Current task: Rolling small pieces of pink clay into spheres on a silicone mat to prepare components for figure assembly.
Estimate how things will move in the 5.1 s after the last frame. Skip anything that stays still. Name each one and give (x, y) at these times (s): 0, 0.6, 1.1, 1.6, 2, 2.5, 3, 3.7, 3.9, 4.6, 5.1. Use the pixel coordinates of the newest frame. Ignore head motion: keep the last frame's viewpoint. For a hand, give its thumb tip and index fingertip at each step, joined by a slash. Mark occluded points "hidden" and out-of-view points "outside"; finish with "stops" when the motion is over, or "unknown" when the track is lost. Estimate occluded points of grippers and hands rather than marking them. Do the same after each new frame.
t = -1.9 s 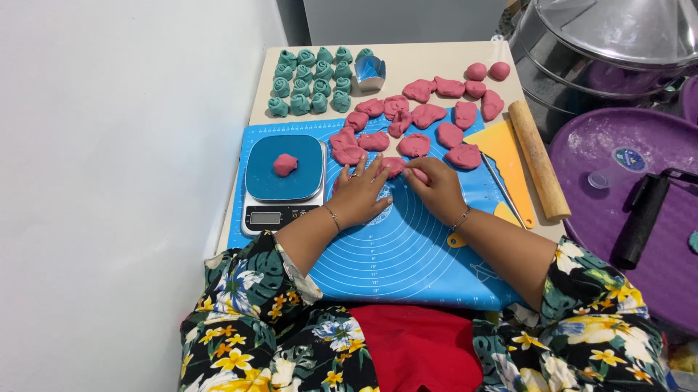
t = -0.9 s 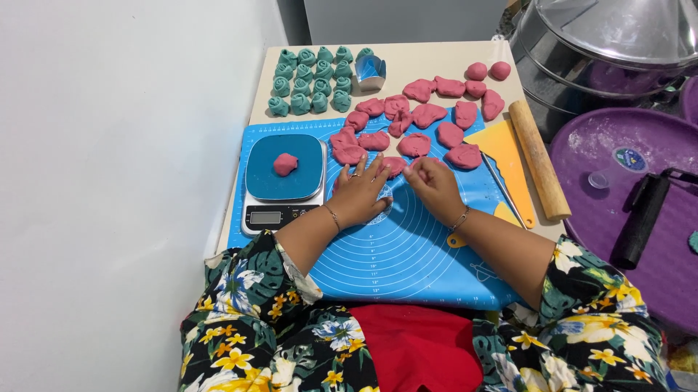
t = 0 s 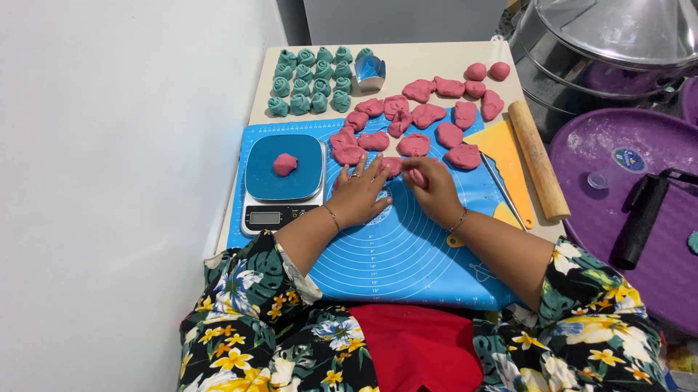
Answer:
pink clay ball: (419, 179) (414, 183) (415, 177) (415, 170) (405, 175) (411, 174) (416, 168) (409, 184) (415, 171) (404, 168) (400, 181)
right hand: (404, 173)/(398, 161) (390, 190)/(398, 184) (400, 174)/(412, 201) (402, 183)/(412, 150) (390, 188)/(404, 152) (409, 181)/(404, 168) (401, 181)/(414, 159) (408, 189)/(399, 176) (411, 179)/(407, 164) (401, 176)/(403, 150) (402, 184)/(392, 175)

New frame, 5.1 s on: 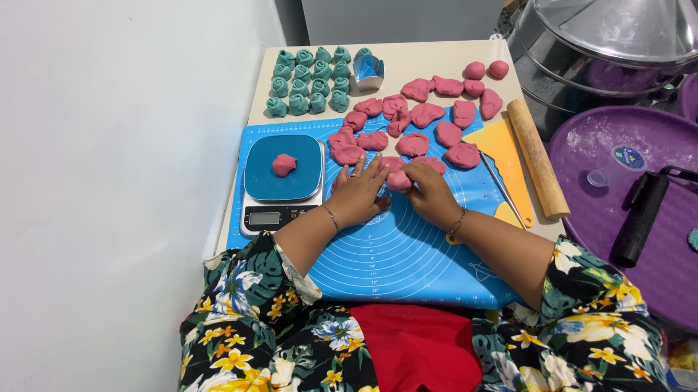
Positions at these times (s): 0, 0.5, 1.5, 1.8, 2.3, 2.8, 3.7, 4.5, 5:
pink clay ball: (399, 181) (399, 177) (423, 179) (419, 180) (413, 181) (408, 192) hidden (412, 173) (416, 173)
right hand: (401, 184)/(392, 175) (397, 191)/(387, 158) (403, 175)/(399, 165) (403, 174)/(410, 196) (391, 189)/(397, 158) (393, 186)/(398, 194) (411, 164)/(420, 198) (394, 182)/(401, 156) (402, 181)/(397, 170)

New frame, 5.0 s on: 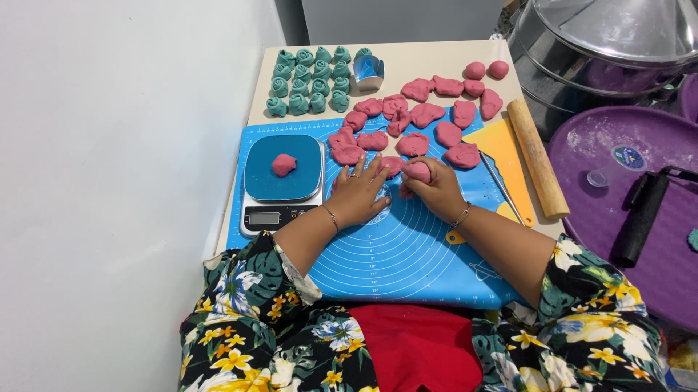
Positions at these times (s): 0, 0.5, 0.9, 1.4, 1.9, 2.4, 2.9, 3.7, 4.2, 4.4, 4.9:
pink clay ball: (417, 173) (417, 171) (419, 177) (422, 186) (413, 166) (402, 174) (408, 187) (406, 176) (410, 168) (401, 177) (408, 185)
right hand: (402, 181)/(397, 170) (410, 176)/(409, 164) (397, 175)/(411, 201) (402, 172)/(416, 195) (401, 180)/(409, 145) (398, 181)/(398, 154) (412, 173)/(398, 173) (406, 173)/(394, 166) (409, 179)/(397, 154) (396, 188)/(388, 159) (407, 174)/(401, 183)

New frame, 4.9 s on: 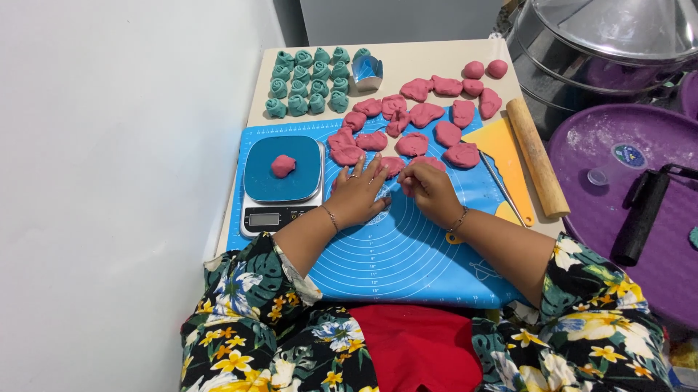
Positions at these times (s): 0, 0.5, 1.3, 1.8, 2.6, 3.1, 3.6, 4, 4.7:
right hand: (406, 174)/(400, 183) (388, 198)/(389, 169) (403, 175)/(402, 191) (394, 191)/(392, 159) (409, 182)/(394, 178) (392, 194)/(387, 171) (390, 191)/(394, 160) (405, 172)/(394, 172) (406, 171)/(398, 176)

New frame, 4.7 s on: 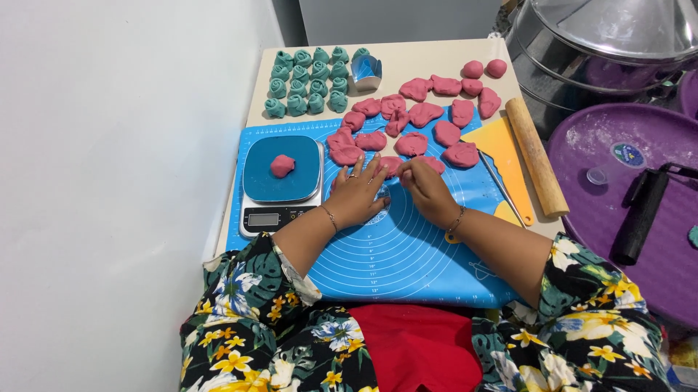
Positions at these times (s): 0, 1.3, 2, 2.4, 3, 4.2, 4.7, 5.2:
pink clay ball: (406, 177) (400, 186) (401, 193) (406, 185) (406, 184) hidden (405, 175) (401, 182)
right hand: (405, 171)/(397, 176) (397, 183)/(385, 179) (392, 191)/(386, 187) (395, 191)/(388, 168) (405, 174)/(394, 174) (400, 171)/(413, 203) (399, 192)/(401, 158) (391, 194)/(393, 160)

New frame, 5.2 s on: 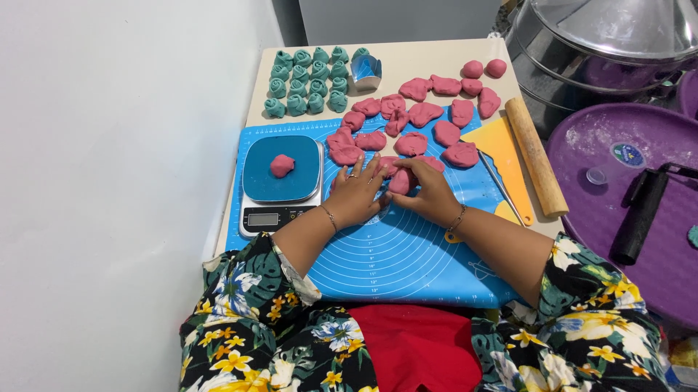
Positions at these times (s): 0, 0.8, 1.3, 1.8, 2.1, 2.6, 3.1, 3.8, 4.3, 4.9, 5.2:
pink clay ball: (401, 182) (409, 180) (408, 184) (418, 179) (420, 176) (420, 181) (420, 185) (417, 178) (421, 182) hidden hidden
right hand: (391, 194)/(393, 160) (403, 184)/(393, 169) (399, 189)/(392, 176) (402, 173)/(398, 170) (400, 172)/(401, 164) (402, 170)/(409, 197) (400, 173)/(413, 195) (395, 180)/(399, 160) (403, 168)/(394, 167) (412, 161)/(412, 194) (410, 164)/(419, 197)

